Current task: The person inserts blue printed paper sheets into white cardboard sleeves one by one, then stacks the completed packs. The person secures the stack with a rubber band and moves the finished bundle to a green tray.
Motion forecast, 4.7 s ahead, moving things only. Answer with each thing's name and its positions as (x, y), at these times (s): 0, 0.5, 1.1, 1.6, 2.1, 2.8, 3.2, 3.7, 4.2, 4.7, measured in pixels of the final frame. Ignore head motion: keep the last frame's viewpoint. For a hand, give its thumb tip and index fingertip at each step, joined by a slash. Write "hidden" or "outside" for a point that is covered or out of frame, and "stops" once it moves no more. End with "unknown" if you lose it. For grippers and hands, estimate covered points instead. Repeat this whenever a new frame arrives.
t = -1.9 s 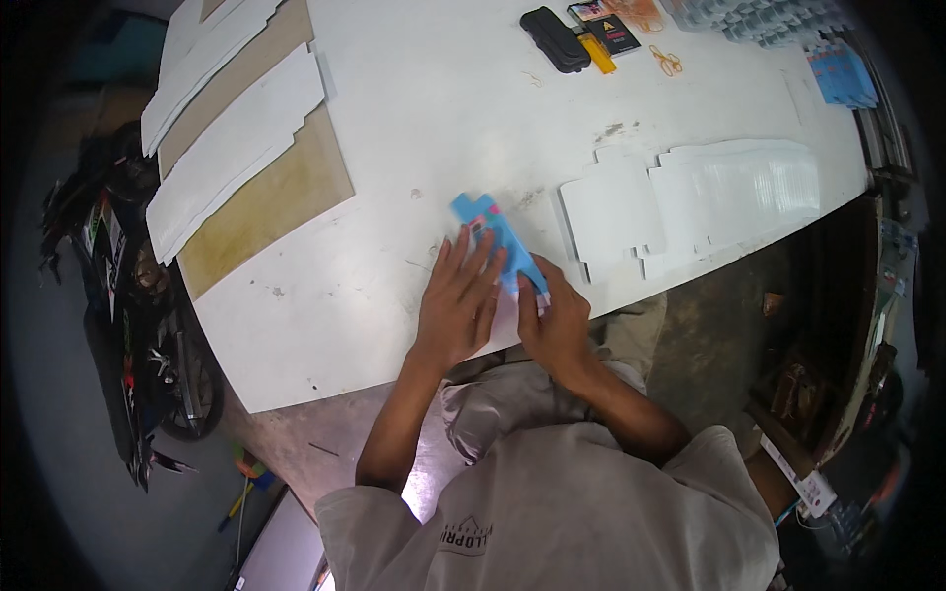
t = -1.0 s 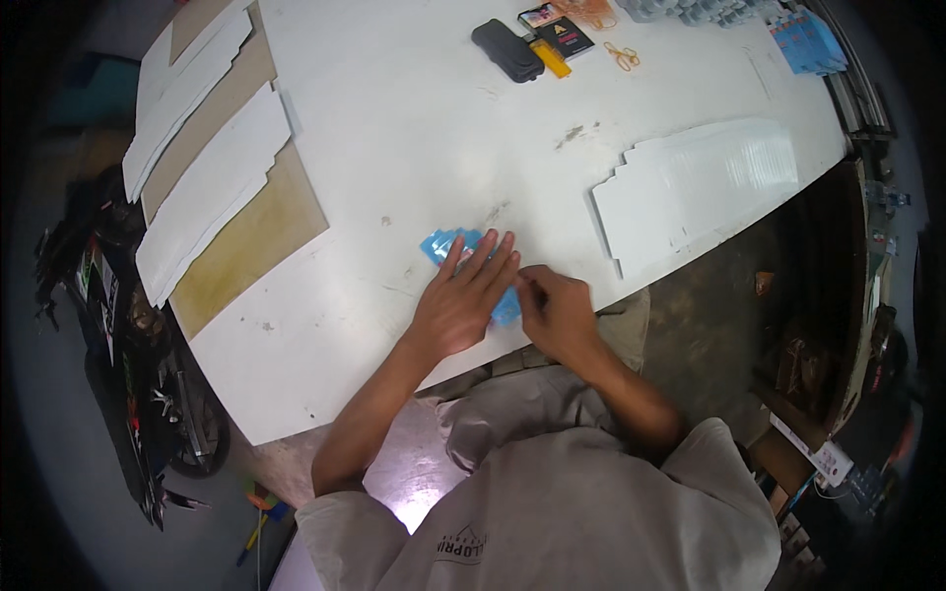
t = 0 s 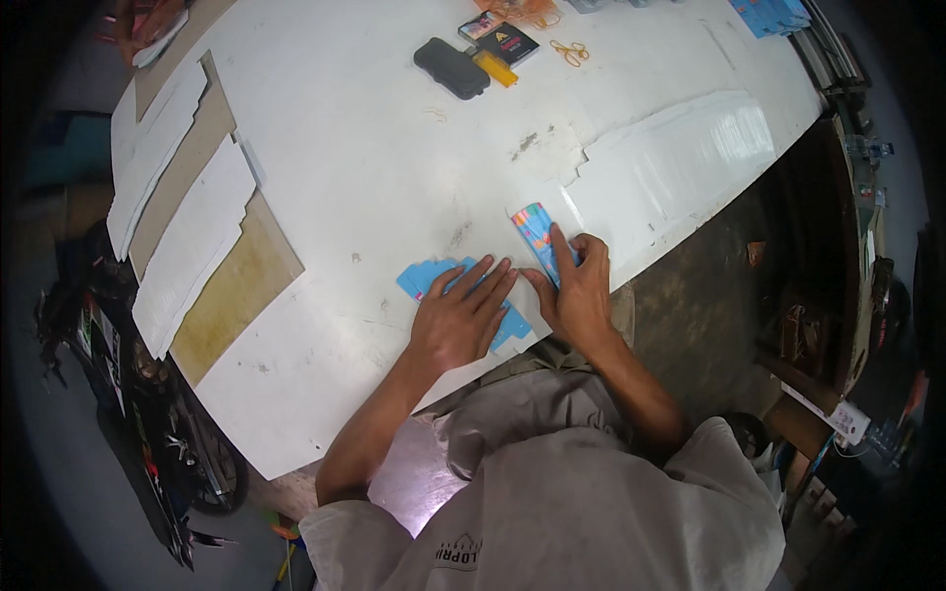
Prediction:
row of folded blue cartons: (461, 300) (469, 294) (473, 296) (472, 286) (471, 287) (478, 287) stops
blue and white carton blank: (613, 205) (579, 224) hidden hidden hidden hidden hidden hidden hidden hidden
blue and white carton blank: hidden (639, 184) (586, 224) (501, 279) hidden hidden hidden hidden hidden hidden
blue and white carton blank: hidden hidden hidden (627, 191) (503, 286) hidden hidden hidden hidden hidden
blue and white carton blank: hidden hidden hidden hidden (631, 195) (529, 257) hidden hidden hidden hidden
blue and white carton blank: hidden hidden hidden hidden hidden (638, 190) (628, 189) (518, 275) hidden hidden
blue and white carton blank: hidden hidden hidden hidden hidden hidden hidden (644, 182) (533, 252) hidden
left hand: (502, 316)/(511, 272) (517, 314)/(522, 266) (517, 319)/(526, 270) (517, 315)/(526, 265) (510, 314)/(523, 269) (515, 311)/(532, 263) (528, 306)/(533, 258) (528, 305)/(539, 256) (522, 306)/(542, 264) (536, 308)/(541, 255)
right hand: (555, 264)/(556, 227) (575, 257)/(589, 226) (585, 256)/(595, 225) (597, 232)/(610, 204) (544, 284)/(541, 256) (558, 262)/(555, 247) (596, 239)/(611, 208) (613, 224)/(622, 195) (560, 262)/(558, 243) (630, 211)/(640, 186)

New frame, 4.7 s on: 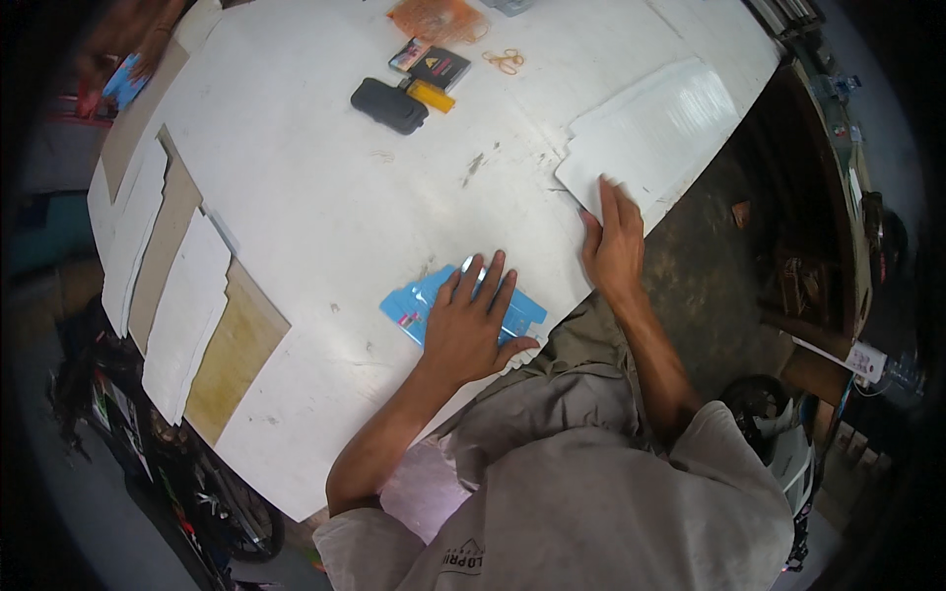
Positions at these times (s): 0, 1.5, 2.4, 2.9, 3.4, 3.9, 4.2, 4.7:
blue and white carton blank: hidden (610, 178) (614, 166) (504, 281) hidden hidden hidden hidden
blue and white carton blank: hidden hidden hidden (617, 173) (507, 265) hidden hidden hidden
blue and white carton blank: hidden hidden hidden hidden (624, 162) (556, 220) (513, 280) hidden
blue and white carton blank: hidden hidden hidden hidden hidden (623, 167) (623, 167) (506, 273)
left hand: (517, 325)/(512, 273) (507, 326)/(514, 276) (529, 322)/(521, 262) (523, 318)/(521, 265) (513, 311)/(521, 263) (521, 313)/(525, 264) (525, 315)/(526, 261) (524, 304)/(528, 255)
right hand: (595, 211)/(600, 184) (524, 305)/(518, 292) (613, 209)/(611, 176) (551, 262)/(553, 236) (533, 280)/(532, 255) (571, 239)/(565, 205) (575, 244)/(572, 226) (532, 288)/(529, 269)

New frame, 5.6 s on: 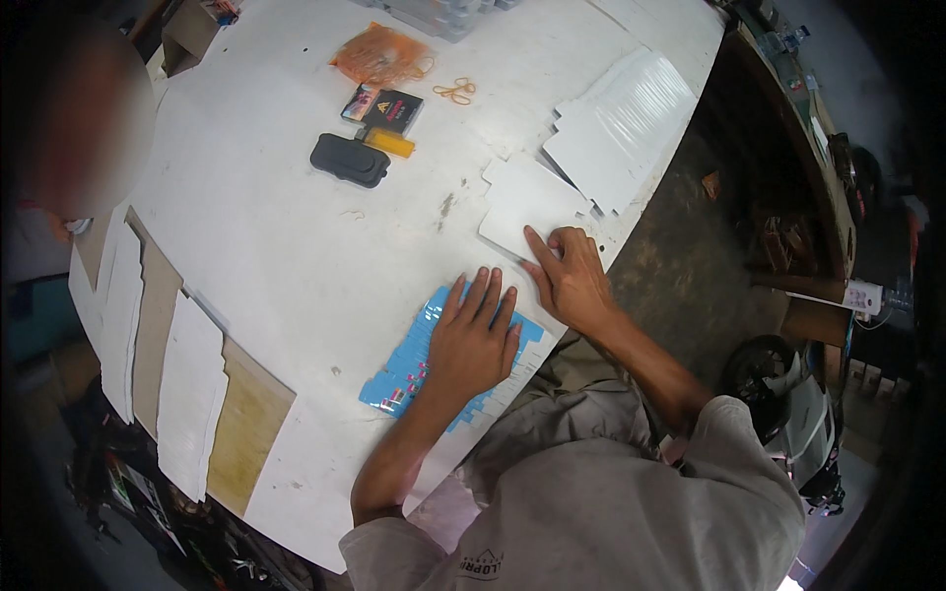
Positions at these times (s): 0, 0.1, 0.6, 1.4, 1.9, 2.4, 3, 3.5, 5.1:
blue and white carton blank: (529, 211) (531, 234) (497, 302) hidden hidden hidden hidden hidden hidden
blue and white carton blank: (594, 157) (594, 157) (594, 157) (503, 300) hidden hidden hidden hidden hidden
blue and white carton blank: hidden hidden hidden (583, 185) (537, 244) hidden hidden hidden hidden
blue and white carton blank: hidden hidden hidden hidden (570, 199) (548, 242) hidden hidden hidden
blue and white carton blank: hidden hidden hidden hidden (613, 154) (613, 154) (579, 195) (516, 290) hidden
blue and white carton blank: hidden hidden hidden hidden hidden hidden hidden (605, 151) (520, 300)
left hand: (516, 328)/(511, 289) (515, 325)/(510, 283) (512, 333)/(510, 282) (516, 329)/(521, 282) (522, 330)/(526, 287) (525, 331)/(521, 286) (535, 332)/(528, 285) (533, 329)/(523, 277) (537, 341)/(517, 280)
right hand: (538, 256)/(531, 233) (531, 267)/(527, 239) (529, 297)/(518, 285) (532, 314)/(521, 292) (548, 263)/(542, 230) (554, 268)/(554, 233) (587, 212)/(584, 180) (600, 189)/(605, 157) (538, 312)/(515, 294)

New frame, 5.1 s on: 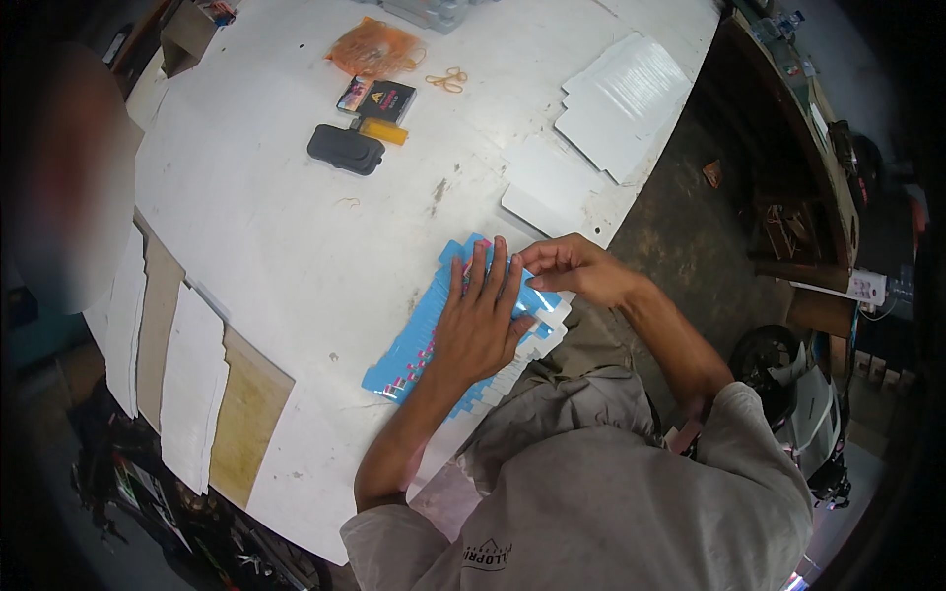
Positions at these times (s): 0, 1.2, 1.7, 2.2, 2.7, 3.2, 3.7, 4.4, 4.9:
row of folded blue cartons: (460, 334) (452, 339) (457, 334) (469, 327) (477, 316) stops
blue and white carton blank: (553, 198) (551, 221) (511, 281) hidden hidden hidden hidden hidden hidden
blue and white carton blank: (603, 130) (603, 130) (603, 130) (548, 189) hidden hidden hidden hidden hidden
blue and white carton blank: hidden hidden hidden (605, 122) (568, 175) (538, 251) hidden hidden hidden
blue and white carton blank: hidden hidden hidden hidden (605, 124) (601, 123) (542, 261) hidden hidden
blue and white carton blank: hidden hidden hidden hidden hidden hidden (605, 123) (602, 117) (534, 235)
left hand: (533, 319)/(511, 258) (520, 300)/(515, 262) (528, 309)/(526, 257) (537, 289)/(538, 240) (552, 287)/(547, 249) (553, 284)/(545, 239) (546, 290)/(550, 240) (555, 292)/(553, 244) (555, 289)/(558, 238)
right hand: (533, 290)/(510, 272) (543, 265)/(551, 225) (543, 253)/(544, 256) (554, 222)/(560, 189) (587, 189)/(577, 160) (601, 165)/(595, 140) (583, 216)/(575, 197) (602, 162)/(599, 136) (570, 231)/(564, 220)

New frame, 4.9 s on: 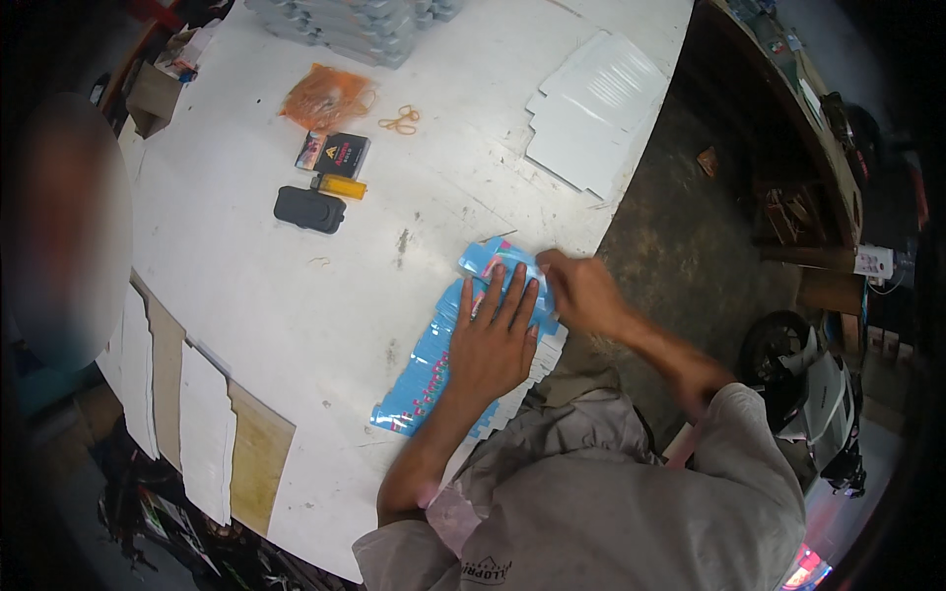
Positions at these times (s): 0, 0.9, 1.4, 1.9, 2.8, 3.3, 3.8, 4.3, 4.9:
blue and white carton blank: (573, 149) (574, 150) (505, 300) hidden hidden hidden hidden hidden hidden
blue and white carton blank: hidden hidden (579, 136) (533, 215) hidden hidden hidden hidden hidden
blue and white carton blank: hidden hidden hidden (578, 142) (578, 142) (503, 278) hidden hidden hidden
blue and white carton blank: hidden hidden hidden hidden hidden (567, 165) (529, 227) hidden hidden
blue and white carton blank: hidden hidden hidden hidden hidden hidden (581, 141) (567, 173) (514, 274)
right hand: (545, 268)/(539, 256) (567, 193)/(574, 160) (537, 295)/(534, 281) (549, 245)/(540, 218) (573, 219)/(560, 205) (531, 291)/(524, 265) (545, 249)/(535, 217) (575, 200)/(567, 167) (542, 264)/(541, 254)

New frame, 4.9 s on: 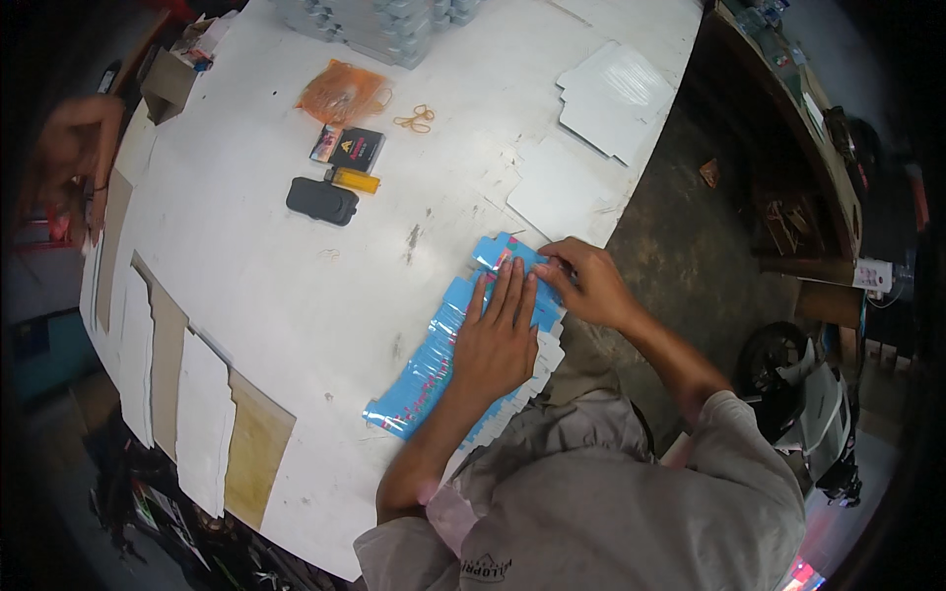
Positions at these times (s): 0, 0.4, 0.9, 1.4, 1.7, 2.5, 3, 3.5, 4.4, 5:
blue and white carton blank: (520, 272) (523, 292) (518, 300) hidden hidden hidden hidden hidden hidden hidden
blue and white carton blank: (559, 198) (559, 198) (558, 197) (515, 263) hidden hidden hidden hidden hidden hidden
blue and white carton blank: hidden hidden hidden hidden hidden (602, 115) (522, 303) hidden hidden hidden
blue and white carton blank: hidden hidden hidden hidden hidden hidden (587, 146) (515, 299) hidden hidden
blue and white carton blank: hidden hidden hidden hidden hidden hidden hidden (592, 138) (592, 132) (523, 293)
right hand: (547, 265)/(546, 255) (543, 287)/(542, 281) (545, 245)/(551, 221) (547, 276)/(538, 250) (587, 163)/(586, 140) (594, 152)/(595, 129) (557, 245)/(556, 221) (549, 284)/(534, 263) (587, 173)/(589, 140) (562, 239)/(559, 223)

